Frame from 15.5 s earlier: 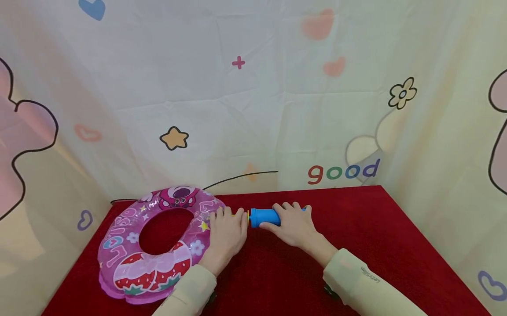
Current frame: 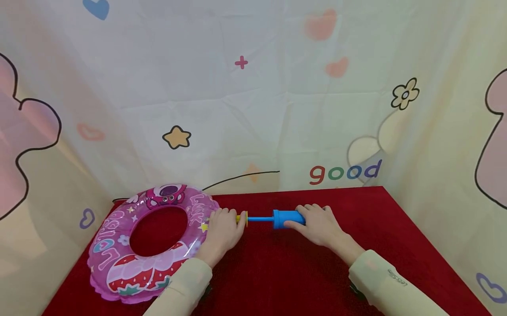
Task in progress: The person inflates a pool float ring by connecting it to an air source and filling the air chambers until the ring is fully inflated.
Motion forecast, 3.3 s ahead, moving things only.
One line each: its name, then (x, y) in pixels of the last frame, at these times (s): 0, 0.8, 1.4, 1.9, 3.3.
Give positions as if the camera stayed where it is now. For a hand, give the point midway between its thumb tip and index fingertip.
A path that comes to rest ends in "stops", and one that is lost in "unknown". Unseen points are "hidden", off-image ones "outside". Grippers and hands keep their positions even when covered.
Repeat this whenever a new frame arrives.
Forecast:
blue and yellow hand pump: (270, 219) (272, 219) (266, 223) (280, 223) (265, 228)
left hand: (244, 216) (247, 215) (254, 217) (252, 220) (253, 222)
right hand: (291, 215) (293, 215) (277, 217) (303, 218) (275, 225)

